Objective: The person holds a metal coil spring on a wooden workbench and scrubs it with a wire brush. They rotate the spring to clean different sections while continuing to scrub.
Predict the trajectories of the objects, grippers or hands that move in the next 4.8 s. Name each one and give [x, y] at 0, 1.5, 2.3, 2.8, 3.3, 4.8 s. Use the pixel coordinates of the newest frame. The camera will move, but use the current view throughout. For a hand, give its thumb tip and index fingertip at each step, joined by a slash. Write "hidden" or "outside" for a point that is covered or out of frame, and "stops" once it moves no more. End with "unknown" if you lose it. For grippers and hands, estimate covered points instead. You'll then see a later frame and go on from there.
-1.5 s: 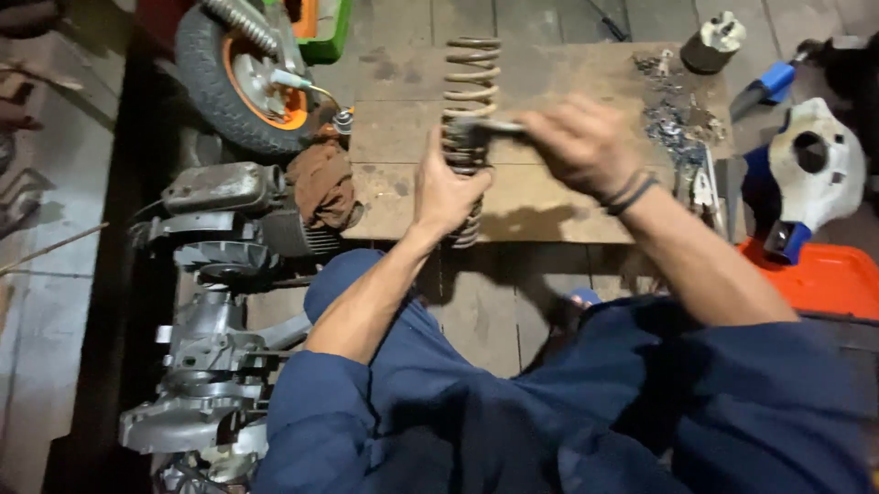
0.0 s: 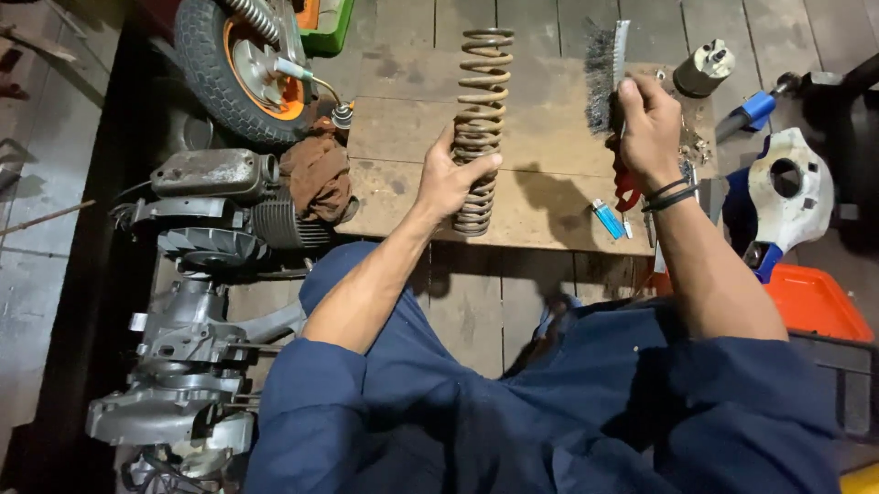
rusty metal coil spring: [479, 132] [492, 166] [473, 154] stops
wire brush with red handle: [617, 117] [522, 148] [565, 138] [575, 134] [550, 143] [561, 133]
left hand: [498, 158]/[485, 128] [514, 195]/[504, 191] [498, 177]/[478, 149] [494, 178]/[474, 148] [496, 185]/[479, 158] [499, 185]/[481, 160]
right hand: [627, 81]/[614, 77] [513, 144]/[504, 139] [558, 130]/[556, 127] [568, 122]/[564, 121] [546, 135]/[548, 135] [557, 125]/[554, 121]

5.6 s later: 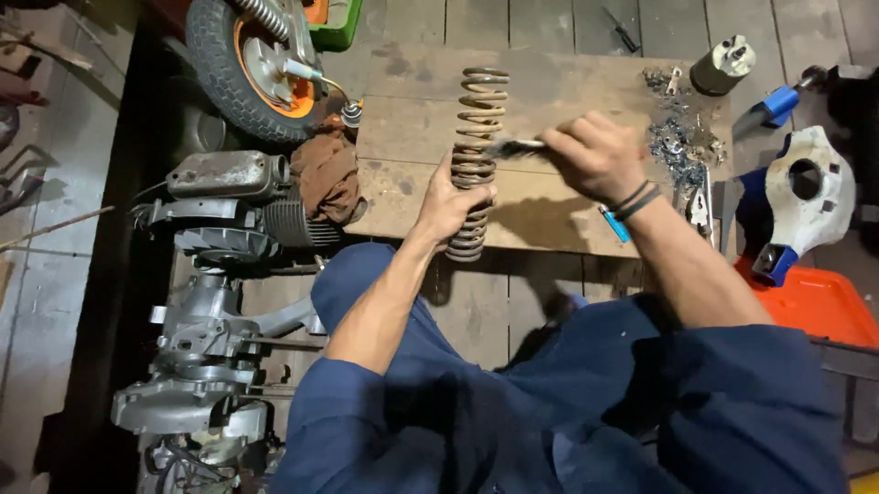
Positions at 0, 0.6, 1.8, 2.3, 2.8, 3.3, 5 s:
wire brush with red handle: [556, 148] [564, 140] [537, 151] [563, 147] [572, 139] [584, 140] [570, 137]
left hand: [498, 192]/[484, 162] [497, 186]/[476, 152] [499, 191]/[484, 160] [494, 190]/[480, 160] [493, 182]/[478, 147] [502, 185]/[491, 158] [493, 171]/[479, 149]
right hand: [548, 137]/[544, 137] [563, 134]/[557, 128] [533, 148]/[530, 142] [552, 140]/[550, 138] [567, 128]/[560, 126] [577, 128]/[576, 127] [567, 143]/[578, 136]

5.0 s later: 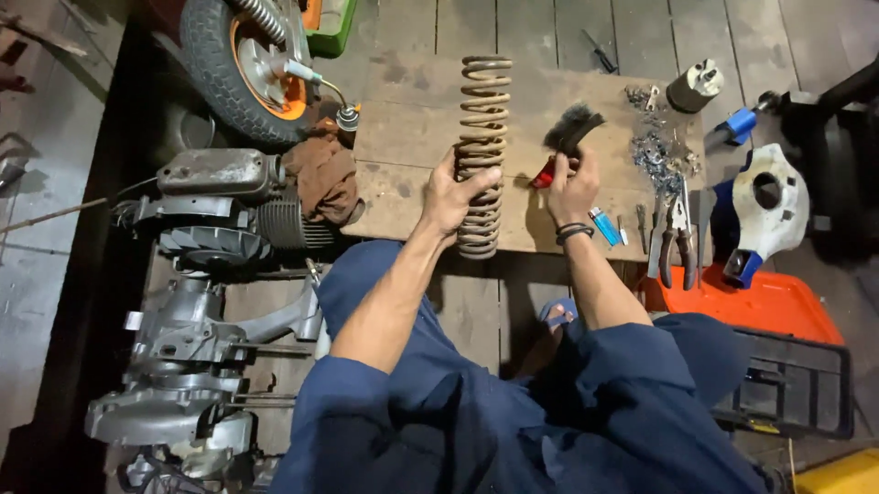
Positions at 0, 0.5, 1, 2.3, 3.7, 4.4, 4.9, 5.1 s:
rusty metal coil spring: [482, 155] [480, 151] [494, 154] [498, 164] [491, 127] [487, 143] [494, 149] [488, 144]
wire brush with red handle: [563, 148] hidden hidden [538, 171] [583, 130] [508, 154] [516, 155] [561, 148]
left hand: [503, 174]/[487, 153] [489, 159]/[489, 155] [507, 160]/[503, 151] [524, 180]/[511, 170] [510, 150]/[490, 128] [512, 169]/[494, 138] [513, 158]/[503, 164] [512, 166]/[487, 141]

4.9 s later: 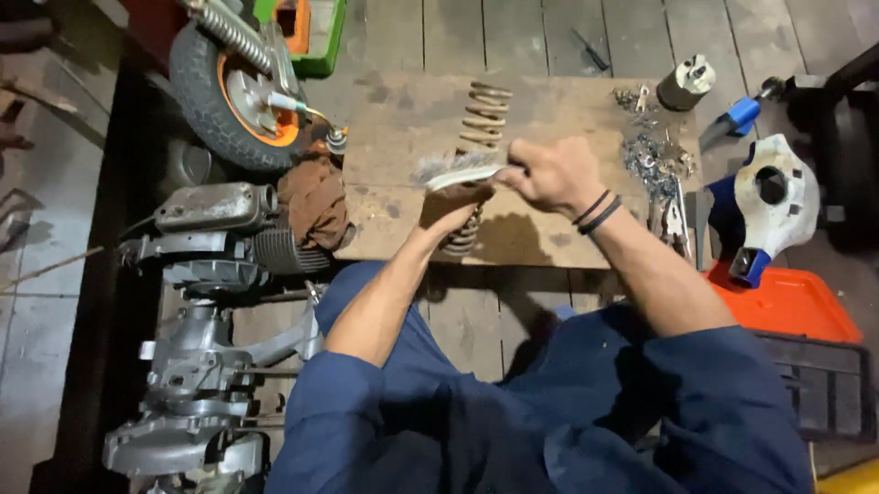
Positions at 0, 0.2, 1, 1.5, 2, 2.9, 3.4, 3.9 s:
rusty metal coil spring: [475, 167] [469, 162] [462, 158] [464, 166] [476, 164] [467, 170] [461, 173] [453, 166]
wire brush with red handle: [500, 170] [547, 158] [527, 143] [519, 164] [552, 160] [570, 160] stops
left hand: [493, 176]/[486, 180] [494, 184]/[469, 159] [493, 177]/[473, 174] [499, 172]/[482, 160] [496, 185]/[474, 151] [493, 188]/[471, 160] [488, 191]/[469, 161] [484, 187]/[463, 152]
right hand: [504, 170]/[528, 164] [545, 162]/[564, 157] [525, 154]/[545, 152] [519, 165]/[537, 159] [546, 164]/[565, 157] [566, 156]/[586, 158] stops

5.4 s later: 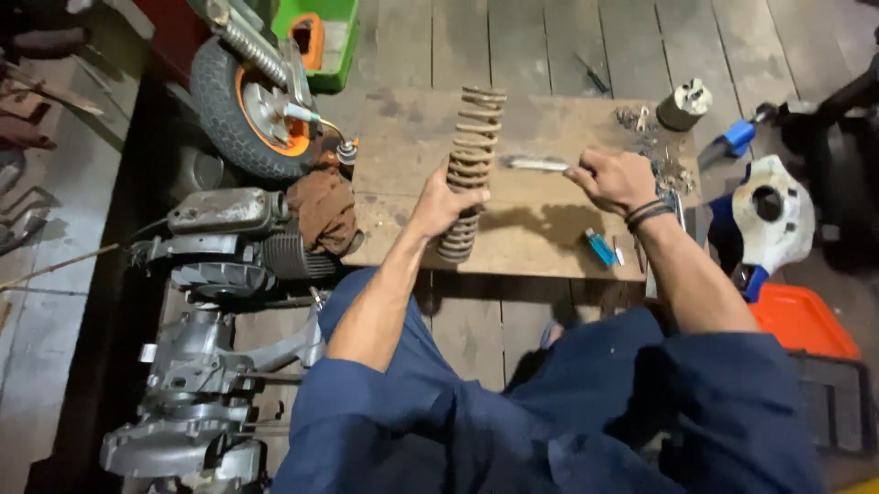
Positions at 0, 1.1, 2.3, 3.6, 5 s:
wire brush with red handle: [569, 167] [586, 125] [561, 148] [515, 166] [539, 166]
left hand: [494, 189]/[479, 161] [500, 185]/[474, 156] [499, 186]/[475, 161] [483, 179]/[454, 152] [482, 191]/[457, 154]
right hand: [568, 162]/[586, 164] [593, 124]/[592, 121] [561, 158]/[570, 151] [522, 169]/[537, 170] [540, 171]/[550, 175]

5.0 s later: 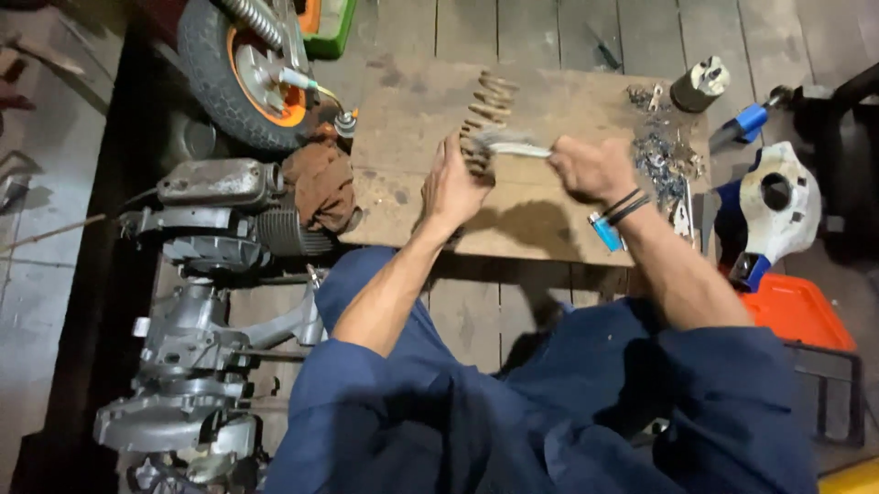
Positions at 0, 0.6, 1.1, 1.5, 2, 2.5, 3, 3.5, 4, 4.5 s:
wire brush with red handle: [549, 152] [504, 165] [504, 163] [514, 155] [503, 165] [509, 165] [499, 163] [504, 164] [501, 164] [511, 167]
left hand: [490, 177]/[465, 137] [485, 189]/[483, 182] [496, 177]/[483, 180] [484, 187]/[469, 180] [495, 177]/[479, 169] [499, 175]/[482, 176] [486, 186]/[486, 180] [492, 178]/[482, 187] [494, 178]/[485, 172] [503, 175]/[485, 186]
right hand: [550, 158]/[560, 162] [518, 166]/[526, 162] [513, 169]/[526, 165] [524, 167]/[536, 166] [514, 170]/[514, 160] [523, 166]/[534, 163] [515, 165]/[527, 165] [515, 163]/[527, 160] [508, 167]/[522, 166] [528, 166]/[528, 162]

